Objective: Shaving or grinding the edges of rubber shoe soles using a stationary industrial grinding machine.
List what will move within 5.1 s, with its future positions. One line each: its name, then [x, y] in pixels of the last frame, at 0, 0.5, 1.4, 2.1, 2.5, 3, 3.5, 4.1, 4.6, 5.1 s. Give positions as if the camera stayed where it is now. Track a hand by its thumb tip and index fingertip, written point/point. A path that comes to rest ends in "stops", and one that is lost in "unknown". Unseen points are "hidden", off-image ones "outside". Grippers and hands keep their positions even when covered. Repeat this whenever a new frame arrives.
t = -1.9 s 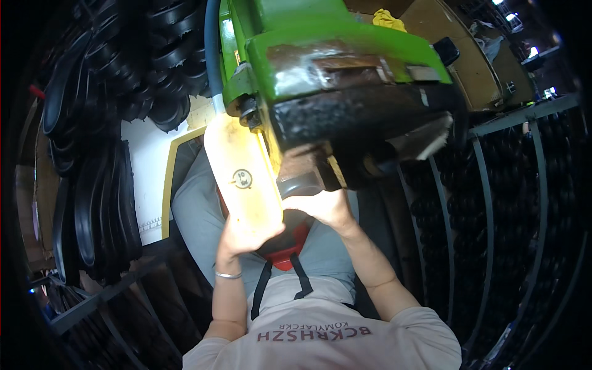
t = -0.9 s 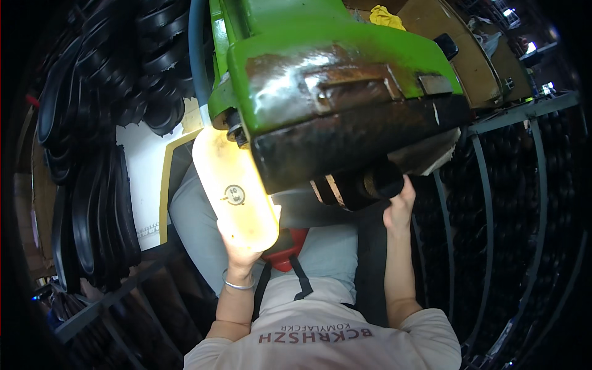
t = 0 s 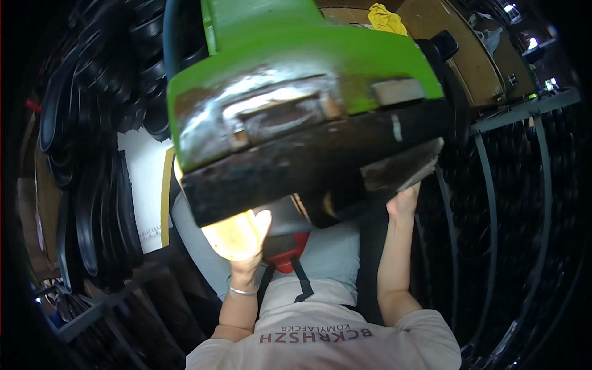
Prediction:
black rubber shoe sole: [314, 208] [462, 126] [411, 56] [347, 21] stops
black rubber shoe sole: [67, 236] [66, 237] [66, 238] [231, 274] [307, 230] [332, 206] [233, 226] [275, 251] [313, 224] [246, 229]
left hand: [263, 220]/[247, 203] [327, 198]/[319, 178] [67, 269]/[61, 278] [235, 292]/[187, 237] [300, 198]/[294, 195] [291, 211]/[278, 190] [198, 226]/[191, 213] [291, 199]/[287, 189] [283, 217]/[272, 202] [213, 229]/[211, 218]
right hand: [396, 169]/[399, 160] [376, 146]/[385, 130] [338, 108]/[363, 84] [311, 218]/[306, 191] [315, 261]/[312, 247] [403, 178]/[403, 161] [340, 180]/[345, 156] [293, 204]/[305, 178] [366, 229]/[367, 214] [348, 187]/[350, 168]

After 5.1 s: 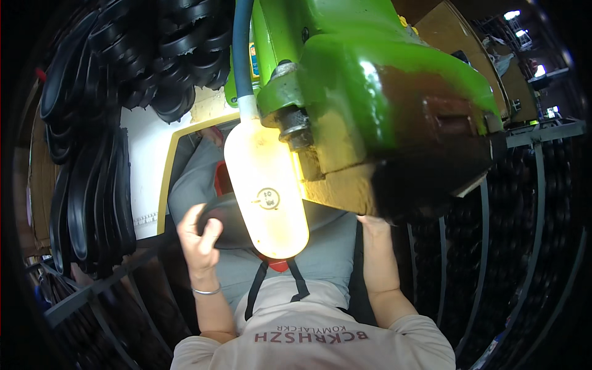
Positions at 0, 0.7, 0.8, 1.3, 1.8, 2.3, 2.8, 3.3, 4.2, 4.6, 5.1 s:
black rubber shoe sole: [273, 220] [330, 197] [392, 181] [380, 57] stops
black rubber shoe sole: [84, 208] [84, 208] [84, 208] [87, 190] [280, 257] [316, 225] [314, 209] [279, 233] [350, 214] [253, 208] [290, 222]
left hand: [214, 220]/[213, 207] [264, 247]/[256, 234] [181, 230]/[171, 220] [87, 226]/[68, 226] [266, 291]/[241, 240] [297, 200]/[293, 195] [268, 211]/[257, 193] [248, 255]/[243, 235] [289, 207]/[279, 187] [201, 203]/[191, 179] [264, 248]/[259, 239]
right hand: [354, 189]/[358, 171] [339, 188]/[355, 163] [424, 158]/[431, 145] [374, 90]/[387, 88] [326, 236]/[316, 210] [315, 261]/[316, 238] [390, 189]/[396, 166] [305, 196]/[314, 174] [404, 197]/[408, 183] [357, 182]/[364, 164] [284, 200]/[301, 165]

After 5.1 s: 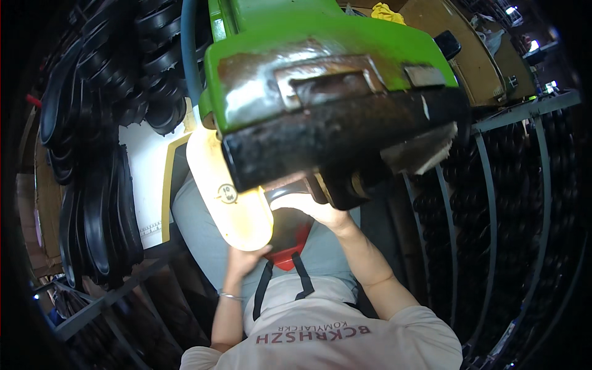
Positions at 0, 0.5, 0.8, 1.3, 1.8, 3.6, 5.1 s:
black rubber shoe sole: [287, 220] [461, 130] [356, 33] [332, 17] [332, 17] hidden hidden
black rubber shoe sole: [98, 227] [93, 217] [97, 205] [248, 255] [316, 218] [250, 233] [254, 223]
left hand: [271, 248]/[264, 239] [102, 253]/[88, 255] [107, 241]/[91, 246] [230, 294]/[205, 270] [303, 193]/[299, 184] [218, 252]/[204, 230] [209, 229]/[203, 214]
right hand: [282, 199]/[296, 163] [450, 138]/[457, 128] [324, 70]/[338, 65] [294, 218]/[285, 191] [324, 254]/[321, 236] [294, 202]/[299, 176] [340, 186]/[348, 161]

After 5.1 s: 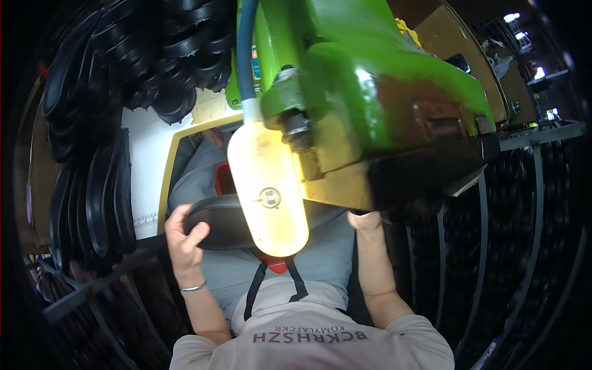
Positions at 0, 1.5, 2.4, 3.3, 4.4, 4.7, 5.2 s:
black rubber shoe sole: [98, 205] [91, 202] [307, 225] [323, 212] [305, 226] [339, 219] [307, 213]
left hand: [209, 224]/[203, 208] [114, 238]/[99, 230] [289, 236]/[272, 202] [279, 212]/[277, 192] [290, 209]/[287, 198] [299, 212]/[294, 193] [266, 211]/[253, 190]
right hand: [344, 193]/[354, 170] [376, 117]/[382, 117] [330, 243]/[328, 225] [396, 187]/[400, 171] [304, 269]/[302, 252] [378, 242]/[382, 228] [409, 173]/[407, 154]

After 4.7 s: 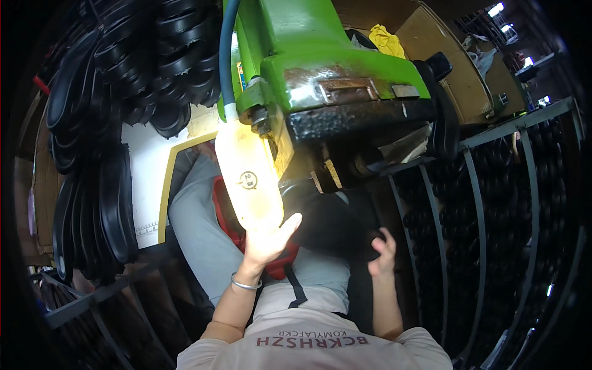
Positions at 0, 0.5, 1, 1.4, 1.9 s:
black rubber shoe sole: [333, 222] [299, 215] [208, 230] [292, 227] [357, 74]
left hand: [292, 215]/[287, 198] [260, 216]/[248, 196] [206, 238]/[201, 228] [282, 262]/[277, 249] [113, 235]/[107, 242]
right hand: [374, 243]/[376, 229] [396, 171]/[394, 154] [292, 203]/[302, 179] [292, 212]/[318, 191] [363, 116]/[371, 101]

